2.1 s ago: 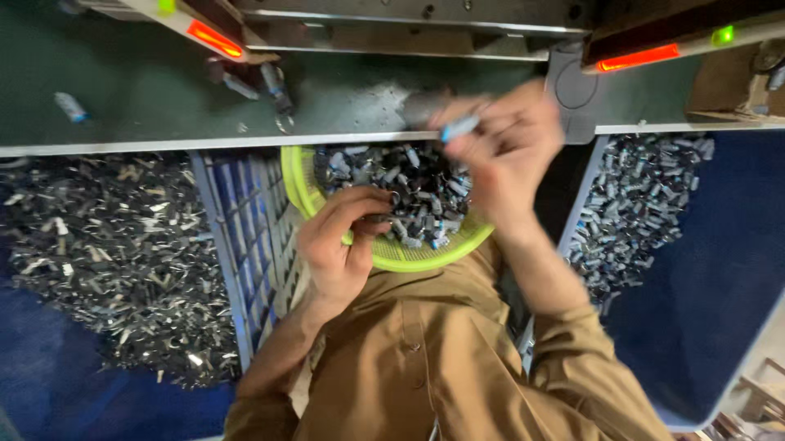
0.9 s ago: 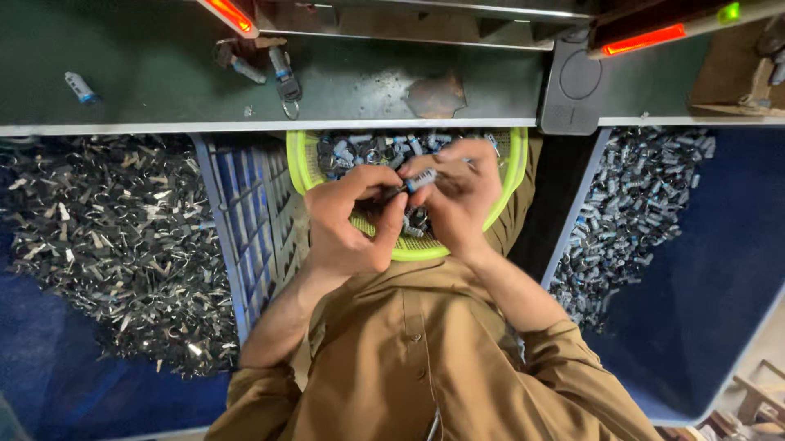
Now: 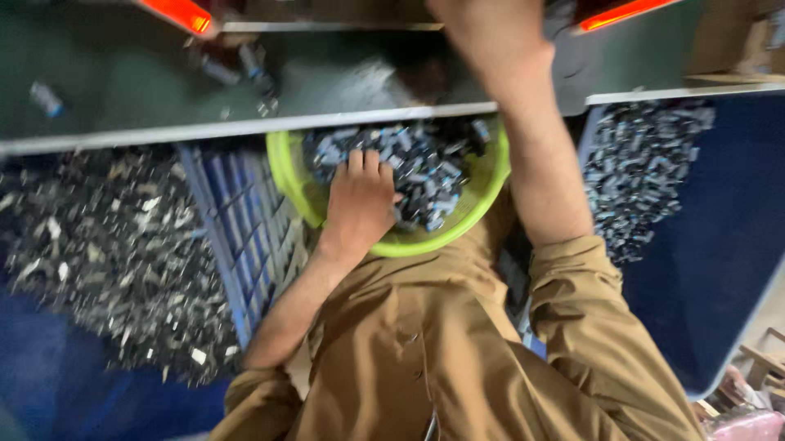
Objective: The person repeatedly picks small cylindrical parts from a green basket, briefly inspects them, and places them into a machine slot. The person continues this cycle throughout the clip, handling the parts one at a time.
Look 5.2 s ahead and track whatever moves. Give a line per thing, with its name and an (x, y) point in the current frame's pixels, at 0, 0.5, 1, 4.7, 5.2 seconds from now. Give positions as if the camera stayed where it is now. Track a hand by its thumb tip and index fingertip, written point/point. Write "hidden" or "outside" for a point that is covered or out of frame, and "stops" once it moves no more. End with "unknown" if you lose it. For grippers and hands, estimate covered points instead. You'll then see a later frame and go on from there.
grey lock cylinder with blue end: hidden hidden (377, 205) outside outside
left hand: (395, 198)/(385, 178) (382, 198)/(378, 188) (369, 199)/(356, 189) (397, 205)/(388, 192) (398, 207)/(388, 196)

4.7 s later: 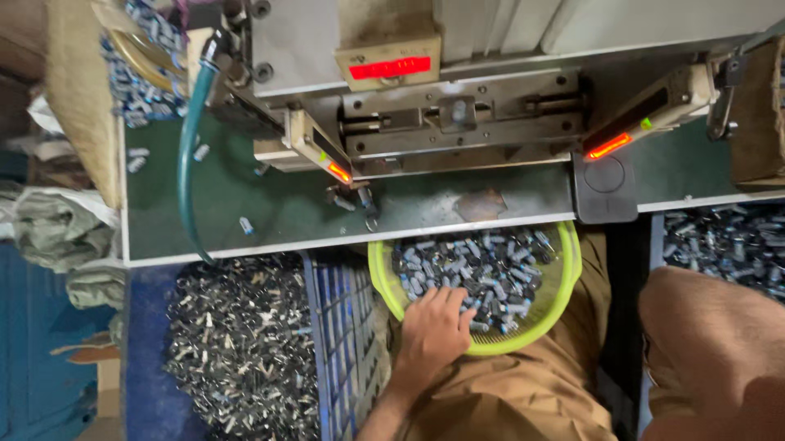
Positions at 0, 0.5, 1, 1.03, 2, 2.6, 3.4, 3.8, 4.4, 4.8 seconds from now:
grey lock cylinder with blue end: hidden hidden hidden hidden hidden hidden (488, 288) (485, 299) (476, 122) (462, 115)
left hand: (473, 311)/(464, 299) (474, 313)/(464, 303) (473, 311)/(464, 301) (473, 311)/(464, 301) (462, 316)/(455, 293) (461, 315)/(456, 291) (484, 299)/(473, 281) (466, 306)/(464, 293) (432, 298)/(443, 301) (424, 301)/(433, 307)

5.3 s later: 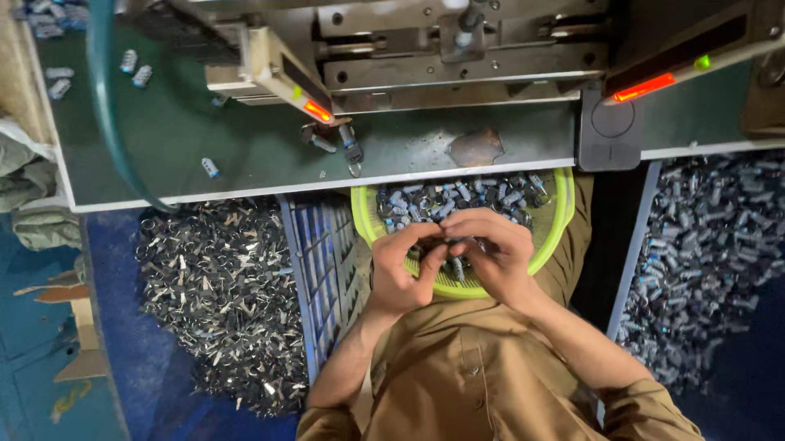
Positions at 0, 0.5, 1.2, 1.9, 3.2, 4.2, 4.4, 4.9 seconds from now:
grey lock cylinder with blue end: (449, 239) (484, 192) (464, 41) hidden hidden hidden hidden hidden
grey lock cylinder with blue end: hidden hidden hidden hidden hidden (456, 241) (451, 237) (511, 135)
left hand: (443, 248)/(440, 234) (316, 259)/(366, 270) (461, 260)/(462, 234) (436, 243)/(461, 216) (406, 246)/(418, 252) (450, 258)/(443, 241) (441, 245)/(432, 237) (384, 268)/(401, 272)
right hand: (462, 242)/(456, 232) (484, 192)/(513, 185) (501, 60)/(477, 46) (479, 222)/(476, 214) (505, 91)/(497, 95) (460, 237)/(480, 227) (461, 237)/(480, 228) (492, 156)/(503, 153)

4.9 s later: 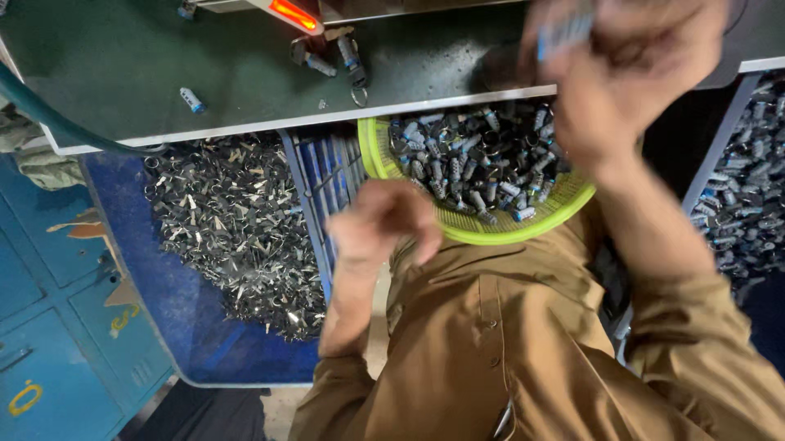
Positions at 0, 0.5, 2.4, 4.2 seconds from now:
left hand: (397, 212)/(417, 215) (489, 163)/(481, 150) (412, 194)/(438, 197) (477, 177)/(484, 169)

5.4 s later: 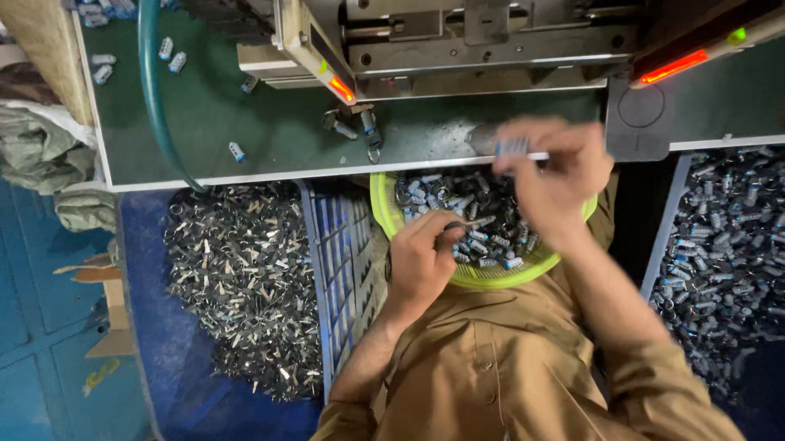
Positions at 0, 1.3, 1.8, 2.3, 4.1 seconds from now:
left hand: (459, 227)/(460, 222) (432, 247)/(439, 248) (463, 225)/(455, 216) (448, 231)/(460, 218) (406, 246)/(434, 248)
right hand: (517, 146)/(560, 131) (494, 207)/(504, 195) unknown

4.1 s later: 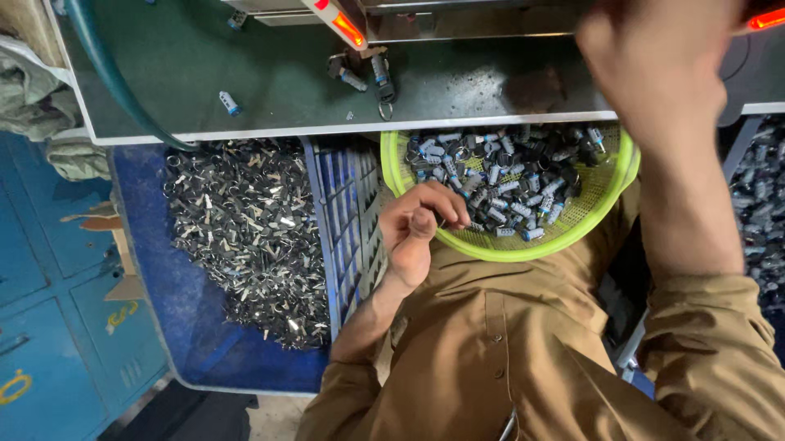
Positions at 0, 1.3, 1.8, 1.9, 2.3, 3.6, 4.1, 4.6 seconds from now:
left hand: (421, 217)/(451, 217) (439, 211)/(444, 207) (472, 211)/(480, 197) (477, 210)/(483, 195) (476, 197)/(474, 174) (442, 199)/(459, 206) (423, 191)/(435, 199) (470, 186)/(469, 171)

